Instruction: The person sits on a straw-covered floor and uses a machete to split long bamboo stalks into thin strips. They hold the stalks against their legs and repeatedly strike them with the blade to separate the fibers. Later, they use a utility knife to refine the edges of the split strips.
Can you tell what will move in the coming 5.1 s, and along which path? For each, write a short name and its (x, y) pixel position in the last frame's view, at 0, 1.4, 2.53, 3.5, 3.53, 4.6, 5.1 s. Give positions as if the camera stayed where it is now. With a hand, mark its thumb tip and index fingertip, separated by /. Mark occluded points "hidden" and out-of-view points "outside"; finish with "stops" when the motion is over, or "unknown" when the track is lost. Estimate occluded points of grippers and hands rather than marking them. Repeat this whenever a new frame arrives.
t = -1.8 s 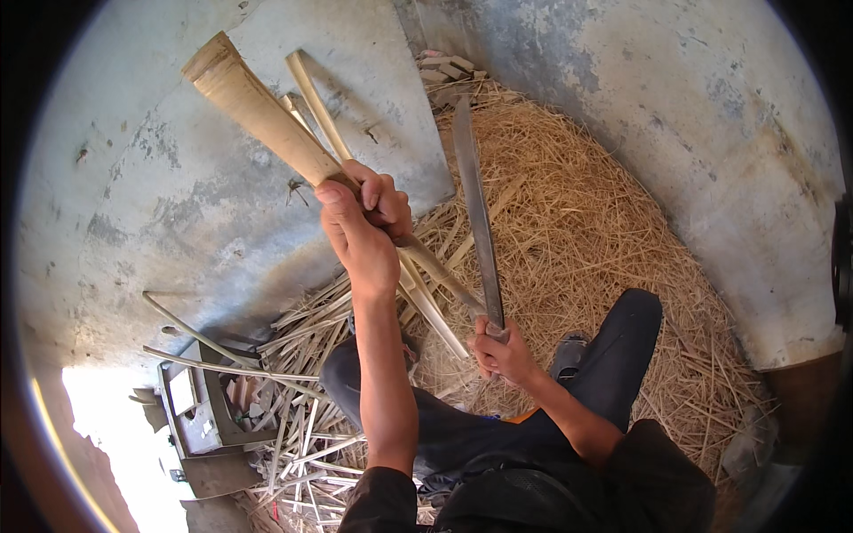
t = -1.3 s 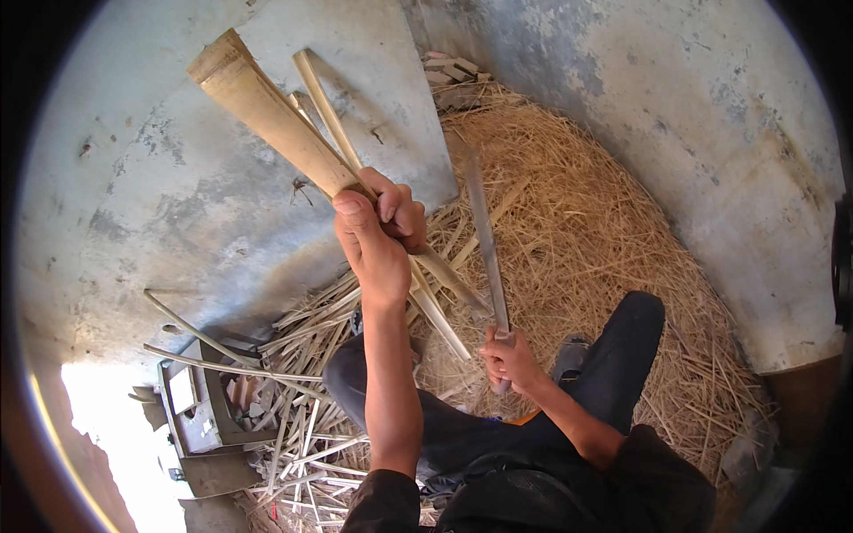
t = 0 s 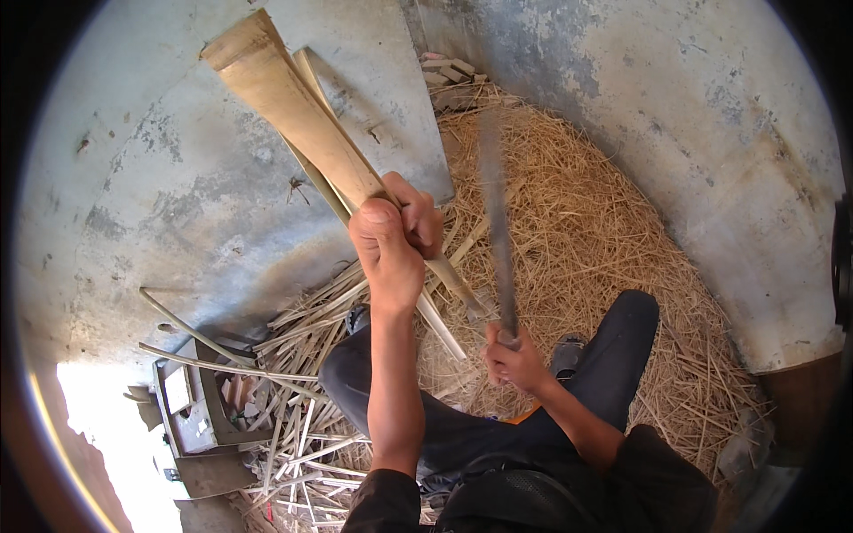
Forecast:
long split bamboo slat: (426, 253) (410, 258) (419, 262) (409, 250) (407, 254) (360, 260) (353, 258)
steel machete: (501, 243) (467, 289) (489, 318) (492, 326) (489, 328) (496, 337) (476, 327)
left hand: (362, 207)/(411, 226) (334, 208)/(380, 224) (333, 209)/(379, 225) (308, 215)/(360, 231) (302, 219)/(355, 234) (246, 228)/(296, 240) (243, 228)/(290, 240)
right hand: (484, 348)/(498, 354) (477, 355)/(484, 355) (486, 352)/(495, 360) (489, 363)/(495, 368) (488, 362)/(494, 367) (495, 370)/(499, 376) (480, 359)/(484, 360)

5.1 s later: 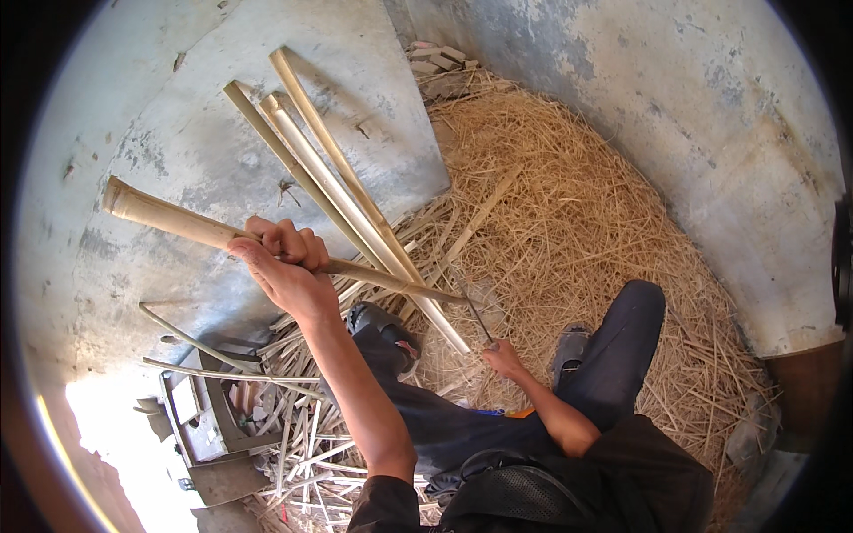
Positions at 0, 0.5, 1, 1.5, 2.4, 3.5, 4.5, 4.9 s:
long split bamboo slat: (339, 268) (327, 269) (333, 274) (343, 275) (316, 326) (440, 367) (483, 336) (482, 336)
steel machete: (478, 320) (500, 331) (490, 291) (486, 295) (483, 309) (600, 217) (467, 280) (472, 238)
left hand: (222, 247)/(272, 253) (213, 252)/(260, 258) (218, 256)/(267, 262) (223, 263)/(278, 265) (196, 355)/(242, 348) (301, 468)/(350, 477) (470, 396)/(462, 401) (465, 404)/(454, 406)
right hand: (484, 352)/(488, 353) (496, 368)/(504, 370) (490, 340)/(494, 345) (491, 345)/(497, 351) (484, 348)/(488, 351) (555, 254)/(534, 255) (548, 334)/(562, 317) (556, 297)/(574, 283)

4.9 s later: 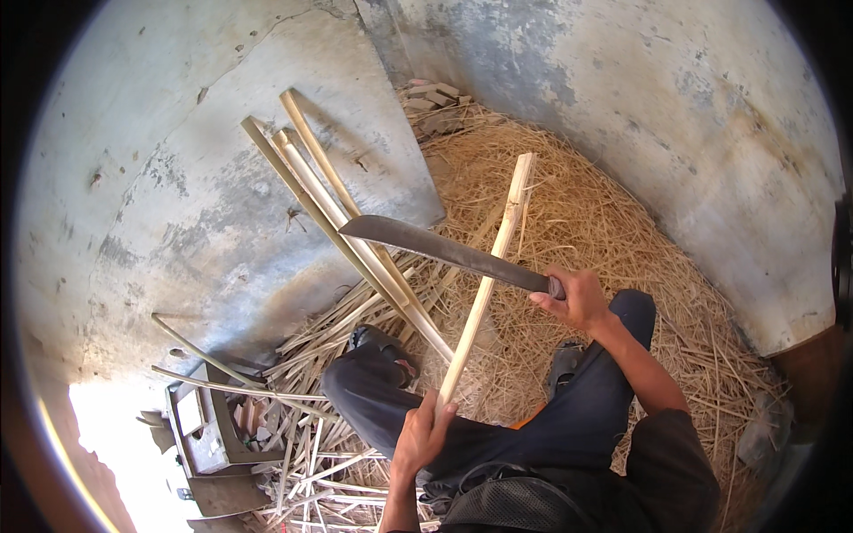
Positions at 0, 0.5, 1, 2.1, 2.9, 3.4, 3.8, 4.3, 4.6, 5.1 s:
long split bamboo slat: (467, 341) (456, 348) (451, 349) (420, 366) (354, 395) (362, 370) (356, 331) (356, 342) stops
steel machete: (453, 253) (491, 182) (489, 175) (584, 156) (512, 301) (496, 354) (479, 321) (475, 312) (487, 345) (481, 341)
left hand: (452, 403)/(443, 408) (432, 418)/(424, 427) (423, 425)/(409, 433) (396, 431)/(384, 441) (415, 365)/(401, 371) (420, 349)/(413, 353) (416, 324)/(410, 325) (417, 331)/(411, 334) stops
right hand: (530, 300)/(550, 290) (551, 239)/(567, 241) (548, 226)/(561, 231) (563, 204)/(556, 202) (506, 331)/(506, 346) (491, 363)/(493, 382) (489, 341)/(483, 366) (475, 352)/(482, 357) (486, 374)/(491, 376) (484, 374)/(490, 378)

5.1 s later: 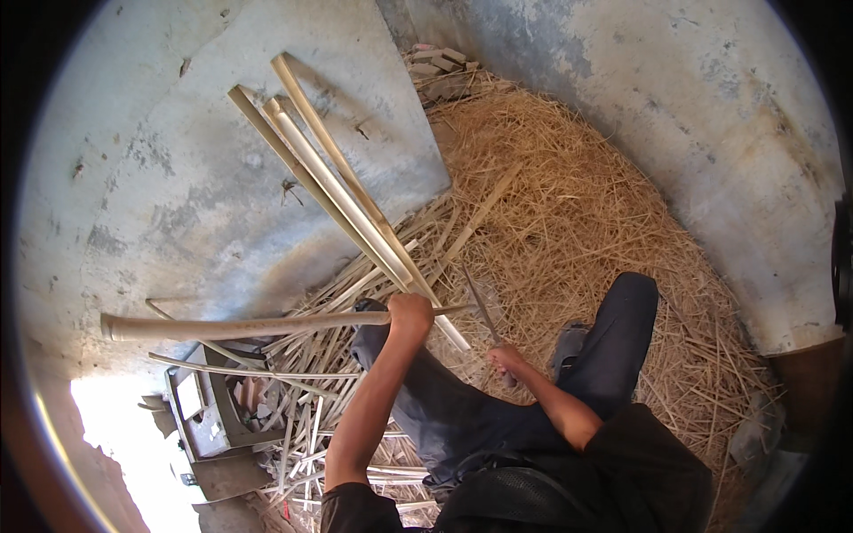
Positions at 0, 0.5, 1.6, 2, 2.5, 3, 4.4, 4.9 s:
long split bamboo slat: (357, 318) (356, 321) (356, 318) (354, 322) (349, 324) (396, 358) (390, 362) (372, 381)
steel machete: (486, 320) (484, 326) (485, 317) (482, 291) (471, 309) (430, 274) (529, 190) (499, 313)
left hand: (422, 309)/(419, 312) (420, 311)/(418, 313) (421, 309)/(419, 312) (419, 313)/(416, 316) (418, 312)/(411, 317) (402, 366)/(382, 373) (387, 391)/(373, 393) (417, 346)/(416, 347)
right hand: (488, 354)/(494, 358) (487, 348)/(491, 353) (487, 351)/(494, 354) (480, 335)/(485, 340) (481, 342)/(484, 338) (486, 310)/(488, 300) (531, 284)/(544, 290) (492, 348)/(496, 353)

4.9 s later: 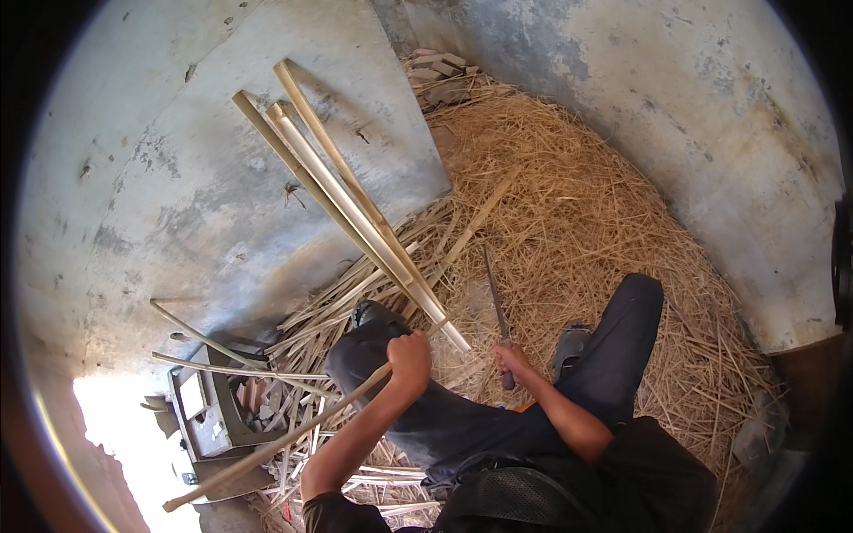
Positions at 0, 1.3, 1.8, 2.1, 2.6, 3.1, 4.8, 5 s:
long split bamboo slat: (373, 378) (384, 375) (382, 376) (379, 376) (372, 379) (412, 380) (418, 363) (407, 365)
steel machete: (500, 313) (479, 312) (463, 302) (483, 317) (481, 307) (443, 276) (567, 155) (568, 157)
left hand: (418, 344)/(417, 346) (429, 340)/(432, 342) (428, 342)/(429, 345) (428, 339)/(429, 343) (419, 343)/(414, 345) (419, 383)/(404, 388) (393, 416)/(401, 425) (390, 400)/(390, 406)
right hand: (493, 348)/(497, 353) (486, 327)/(489, 349) (477, 327)/(482, 343) (494, 333)/(499, 357) (491, 331)/(501, 346) (486, 307)/(496, 299) (574, 220)/(563, 243) (573, 223)/(562, 250)

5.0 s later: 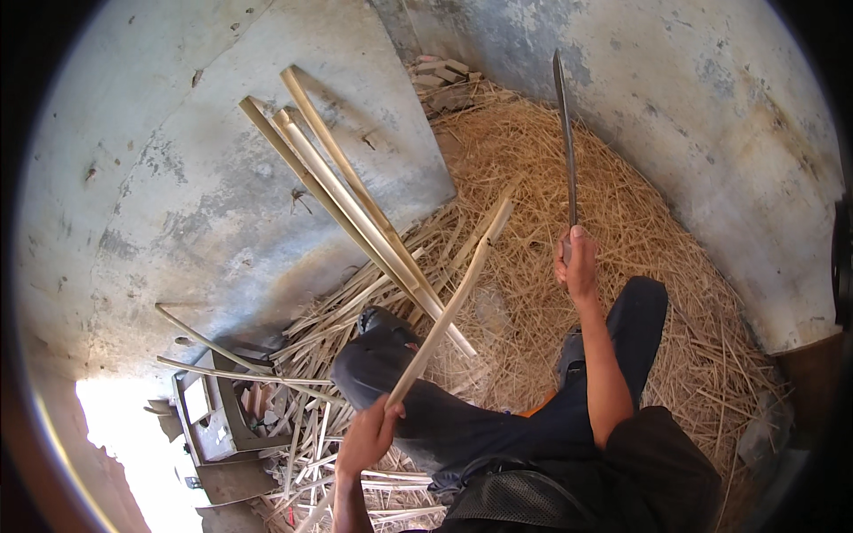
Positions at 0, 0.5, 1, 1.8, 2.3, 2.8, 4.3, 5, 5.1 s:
long split bamboo slat: (413, 370) (374, 376) (387, 376) (389, 375) (391, 378) (385, 386) (370, 377) (389, 375) (394, 379)
steel machete: (570, 163) (498, 303) (491, 305) (489, 322) (488, 322) (466, 304) (519, 265) (483, 301) (489, 320)
left hand: (397, 405)/(397, 411) (423, 347)/(422, 350) (436, 345)/(436, 348) (441, 343)/(440, 346) (439, 341)/(439, 344) (429, 351)/(427, 352) (421, 349)/(413, 352) (442, 347)/(440, 344) (445, 350)/(442, 344)
right hand: (576, 227)/(566, 254) (505, 317)/(504, 344) (500, 323)/(499, 346) (497, 333)/(500, 357) (496, 335)/(502, 358) (486, 333)/(495, 347) (529, 283)/(520, 313) (495, 324)/(496, 350) (499, 332)/(501, 359)

